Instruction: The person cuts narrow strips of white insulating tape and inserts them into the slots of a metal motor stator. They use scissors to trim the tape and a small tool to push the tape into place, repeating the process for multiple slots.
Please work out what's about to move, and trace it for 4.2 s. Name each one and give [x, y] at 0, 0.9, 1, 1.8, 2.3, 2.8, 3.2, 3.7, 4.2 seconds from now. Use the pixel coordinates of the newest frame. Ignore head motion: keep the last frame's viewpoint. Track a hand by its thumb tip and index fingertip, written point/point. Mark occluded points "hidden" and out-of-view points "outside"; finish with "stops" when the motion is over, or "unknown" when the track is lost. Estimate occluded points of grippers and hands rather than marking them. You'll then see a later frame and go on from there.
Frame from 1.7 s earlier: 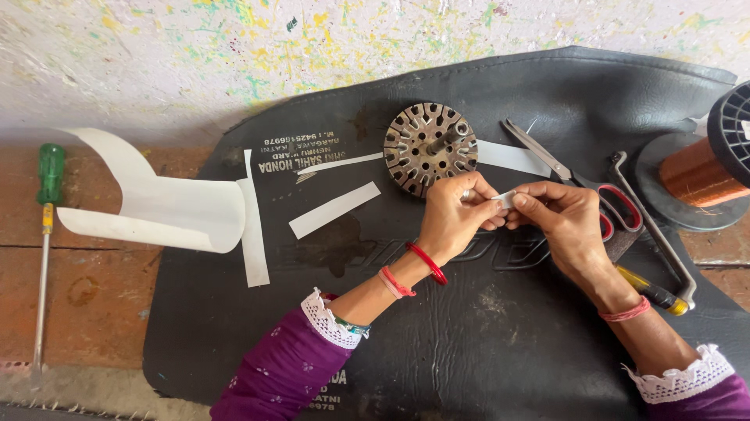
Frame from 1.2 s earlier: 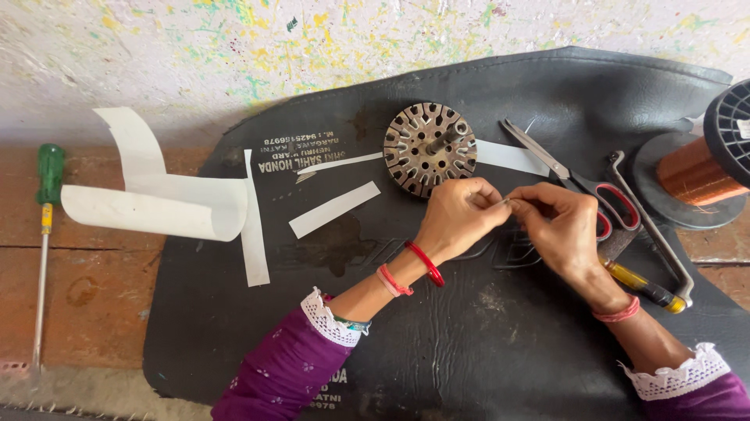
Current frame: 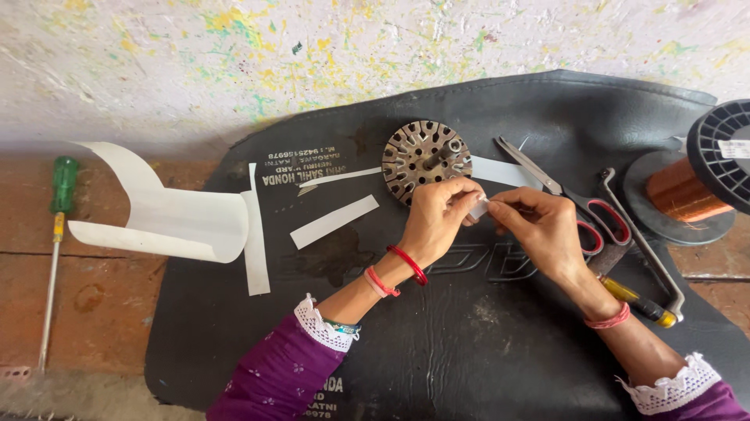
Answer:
small yellow-and-black screwdriver: [621, 292] [621, 292] [621, 292] [621, 292] [621, 292] [621, 292] [621, 292] [617, 285] [600, 245]
left hand: [480, 194]/[485, 195] [486, 197]/[489, 194] [485, 200]/[488, 197] [486, 206]/[492, 206] [475, 191]/[476, 196] [479, 207]/[481, 208] [472, 212]/[478, 204] [463, 226]/[469, 218] [466, 231]/[466, 222]
right hand: [495, 206]/[493, 203] [504, 201]/[497, 201] [503, 205]/[496, 202] [501, 215]/[504, 219] [495, 207]/[489, 202] [491, 216]/[495, 221] [493, 221]/[499, 216] [511, 225]/[514, 213] [500, 222]/[498, 215]

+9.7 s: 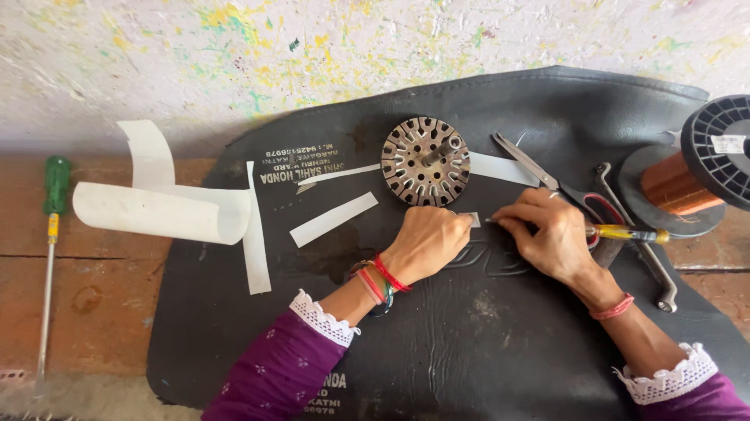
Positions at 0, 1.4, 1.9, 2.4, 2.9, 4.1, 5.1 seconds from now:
small yellow-and-black screwdriver: [612, 232] [605, 238] [603, 259] stops
left hand: [469, 227]/[461, 229] [470, 213]/[468, 213] [473, 222]/[471, 219] [471, 228]/[469, 223] [473, 226]/[468, 222] [472, 227]/[467, 211] [470, 222]/[466, 215]
right hand: [504, 222]/[502, 214] [484, 237]/[483, 223] [485, 231]/[485, 222] [490, 226]/[486, 219] [483, 228]/[482, 221] [485, 223]/[481, 216] [480, 224]/[481, 215]

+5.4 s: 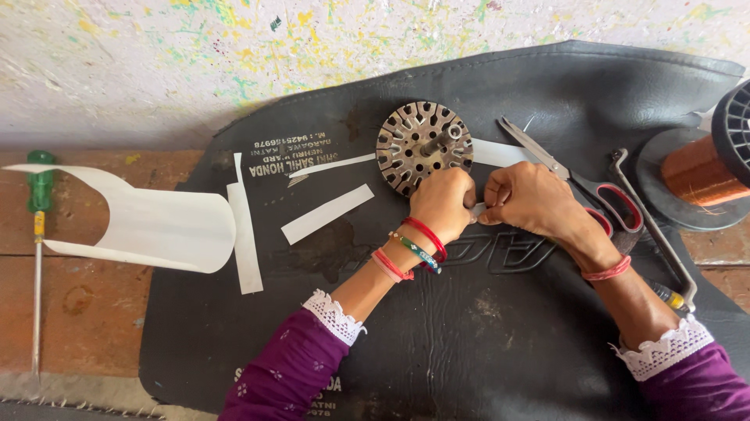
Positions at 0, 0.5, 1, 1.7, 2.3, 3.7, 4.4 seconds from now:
small folded piece of white insulating tape: [477, 210] [483, 205] [478, 207] [481, 228] [484, 208] stops
small yellow-and-black screwdriver: [656, 290] [656, 290] [656, 290] [511, 197] [627, 258] [626, 240] [631, 242]
left hand: [473, 213]/[467, 205] [481, 210]/[473, 194] [475, 216]/[467, 203] [481, 219]/[470, 213] [486, 218]/[472, 208] [483, 217]/[474, 215] [485, 223]/[474, 212]
right hand: [484, 221]/[494, 207] [490, 226]/[495, 199] [483, 217]/[498, 203] [526, 203]/[527, 201] [522, 215]/[510, 197] [516, 216]/[508, 208] [502, 219]/[505, 208]

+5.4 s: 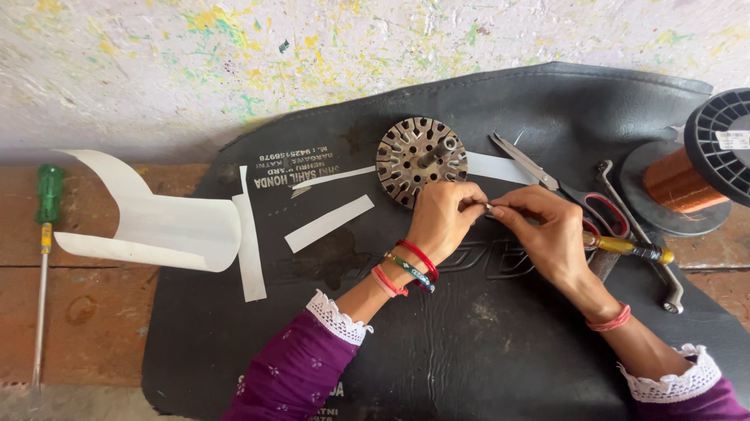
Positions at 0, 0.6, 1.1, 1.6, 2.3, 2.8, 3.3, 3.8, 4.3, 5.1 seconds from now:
small folded piece of white insulating tape: [487, 208] [496, 215] [502, 213] [491, 214] [471, 222] stops
small yellow-and-black screwdriver: [615, 244] [615, 244] [615, 244] [615, 244] [595, 231] [591, 231] [586, 230] [589, 231] [588, 233] [594, 228]
left hand: [485, 207]/[484, 203] [493, 213]/[490, 214] [501, 203]/[495, 204] [491, 202]/[483, 206] [473, 229]/[457, 224] [467, 225]/[456, 223] [466, 224]/[454, 224] [468, 223]/[454, 224] [452, 224]/[451, 229] [464, 223]/[455, 228]
right hand: [497, 212]/[499, 203] [504, 211]/[506, 205] [508, 210]/[506, 208] [502, 210]/[505, 206] [494, 222]/[491, 213] [491, 220]/[489, 214] [490, 221]/[487, 214] [488, 223]/[486, 216] [489, 232]/[483, 224] [490, 225]/[487, 218]

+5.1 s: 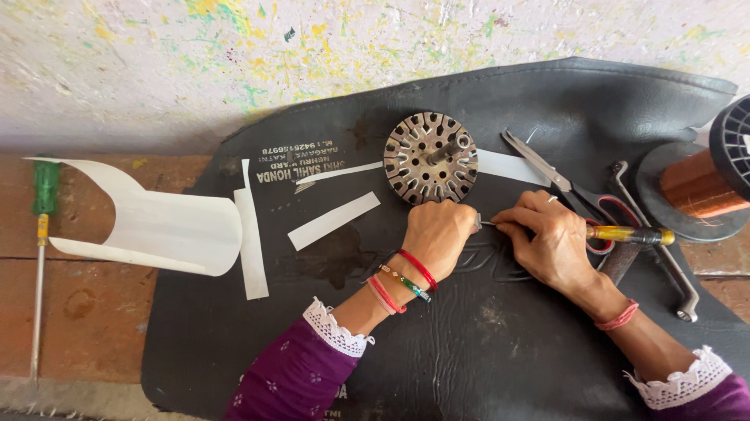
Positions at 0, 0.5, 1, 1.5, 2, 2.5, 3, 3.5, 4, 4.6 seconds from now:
small yellow-and-black screwdriver: [613, 233] [613, 230] [614, 238] [614, 236] [615, 236] [609, 236] [611, 242] [609, 233] [616, 235] [619, 248]
right hand: [501, 226]/[499, 219] [500, 222]/[499, 217] [503, 217]/[503, 210] [501, 224]/[499, 219] [504, 231]/[500, 225] [501, 224]/[498, 217] [498, 224]/[494, 219] [500, 232]/[495, 227] [501, 225]/[498, 220] [506, 207]/[501, 199]

